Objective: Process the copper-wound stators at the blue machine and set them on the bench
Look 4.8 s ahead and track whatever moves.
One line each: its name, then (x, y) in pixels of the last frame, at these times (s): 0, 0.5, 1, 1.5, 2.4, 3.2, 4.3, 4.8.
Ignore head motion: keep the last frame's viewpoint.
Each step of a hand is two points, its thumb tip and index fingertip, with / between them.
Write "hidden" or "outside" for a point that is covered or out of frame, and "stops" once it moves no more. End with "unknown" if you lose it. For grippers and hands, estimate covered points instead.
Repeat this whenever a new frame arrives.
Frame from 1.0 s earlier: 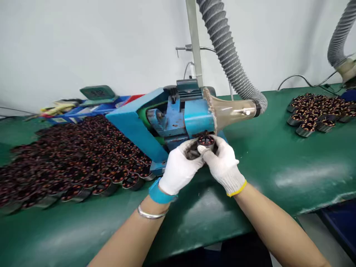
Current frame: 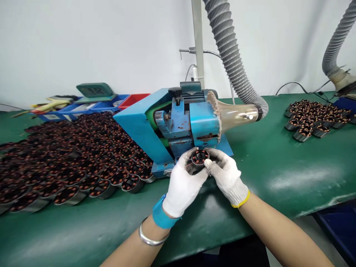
copper-wound stator: (200, 159) (206, 147) (210, 145) (215, 170) (207, 147) (206, 146) (199, 165) (203, 146)
left hand: (212, 164)/(200, 149) (217, 152)/(204, 144) (222, 153)/(211, 142) (220, 176)/(213, 160) (217, 152)/(202, 143) (213, 151)/(201, 144) (209, 171)/(193, 160) (209, 151)/(197, 144)
right hand: (204, 160)/(204, 151) (209, 146)/(206, 141) (214, 147)/(212, 140) (237, 138)/(232, 143) (203, 153)/(206, 144) (204, 153)/(207, 143) (196, 179)/(202, 158) (203, 150)/(202, 144)

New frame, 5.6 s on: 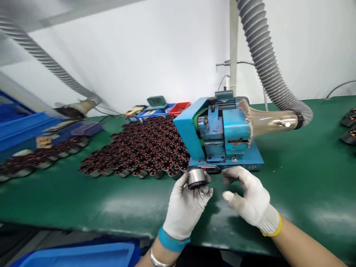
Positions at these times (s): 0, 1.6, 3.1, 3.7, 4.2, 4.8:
copper-wound stator: hidden (93, 190) (237, 156) (236, 149) (234, 163) (230, 164)
left hand: (189, 172)/(199, 171) (109, 183)/(104, 183) (245, 169)/(236, 150) (245, 153)/(234, 146) (234, 180)/(234, 156) (238, 171)/(228, 156)
right hand: (223, 193)/(224, 175) (214, 194)/(215, 186) (230, 162)/(240, 151) (234, 155)/(240, 146) (231, 178)/(233, 154) (230, 169)/(232, 154)

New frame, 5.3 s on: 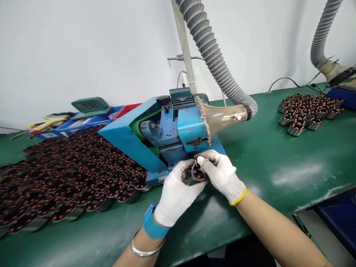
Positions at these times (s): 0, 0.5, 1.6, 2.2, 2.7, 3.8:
copper-wound stator: (198, 172) (195, 166) (199, 149) (195, 167) (192, 164) (199, 153)
left hand: (206, 176)/(197, 162) (203, 175)/(191, 157) (207, 154)/(197, 149) (204, 173)/(192, 161) (204, 166)/(188, 154) (207, 163)/(197, 147)
right hand: (199, 159)/(196, 160) (201, 157)/(203, 153) (198, 153)/(195, 148) (198, 172)/(196, 161) (198, 164)/(201, 153) (196, 162)/(198, 148)

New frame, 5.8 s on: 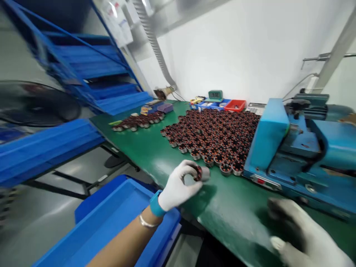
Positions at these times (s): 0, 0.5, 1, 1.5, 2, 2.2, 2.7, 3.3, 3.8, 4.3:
copper-wound stator: (201, 174) (326, 210) (345, 187) (341, 185) (334, 207) (328, 197) (332, 187) (342, 186) (334, 208) (321, 200)
left hand: (198, 179)/(195, 176) (324, 226)/(312, 179) outside/(344, 181) outside/(342, 178) (347, 221)/(330, 182) (350, 214)/(321, 176) (355, 207)/(328, 179) outside/(343, 181) (349, 227)/(331, 193) (349, 224)/(313, 182)
right hand: (277, 241)/(270, 200) (308, 216)/(315, 188) (330, 188)/(335, 178) (327, 186)/(336, 178) (324, 222)/(331, 187) (328, 221)/(333, 182) (341, 194)/(330, 172) (349, 193)/(340, 175) (334, 217)/(339, 195) (346, 206)/(338, 191)

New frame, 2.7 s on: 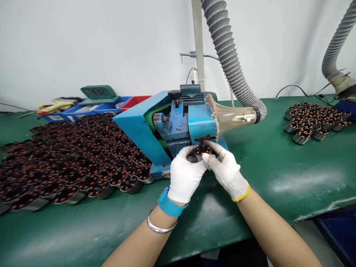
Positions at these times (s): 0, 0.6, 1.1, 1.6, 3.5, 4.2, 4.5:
copper-wound stator: (202, 152) (205, 149) (203, 167) (198, 166) (91, 253) hidden hidden
left hand: (212, 159)/(202, 148) (213, 155)/(207, 145) (212, 174)/(203, 157) (210, 172)/(194, 155) (94, 258)/(99, 232) (21, 200)/outside (3, 221)/outside
right hand: (203, 155)/(202, 142) (204, 153)/(206, 141) (201, 174)/(205, 156) (207, 162)/(208, 152) (197, 185)/(198, 171) unknown

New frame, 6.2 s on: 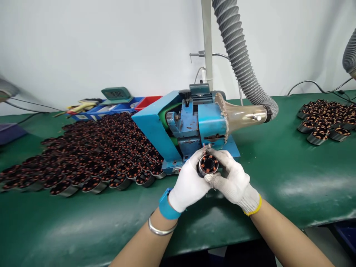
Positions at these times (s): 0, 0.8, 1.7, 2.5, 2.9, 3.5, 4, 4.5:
copper-wound stator: (208, 165) (214, 164) (211, 160) (219, 147) (219, 147) (212, 163) (214, 149) (217, 145)
left hand: (219, 173)/(212, 148) (215, 171)/(212, 154) (219, 168)/(210, 150) (225, 153)/(215, 143) (226, 154)/(215, 143) (221, 169)/(206, 154) (225, 155)/(214, 143) (225, 151)/(218, 141)
right hand: (206, 176)/(207, 152) (232, 145)/(231, 158) (214, 162)/(219, 150) (214, 149)/(214, 139) (215, 149)/(215, 140) (237, 142)/(231, 146) (207, 159)/(209, 147) (213, 153)/(211, 146)

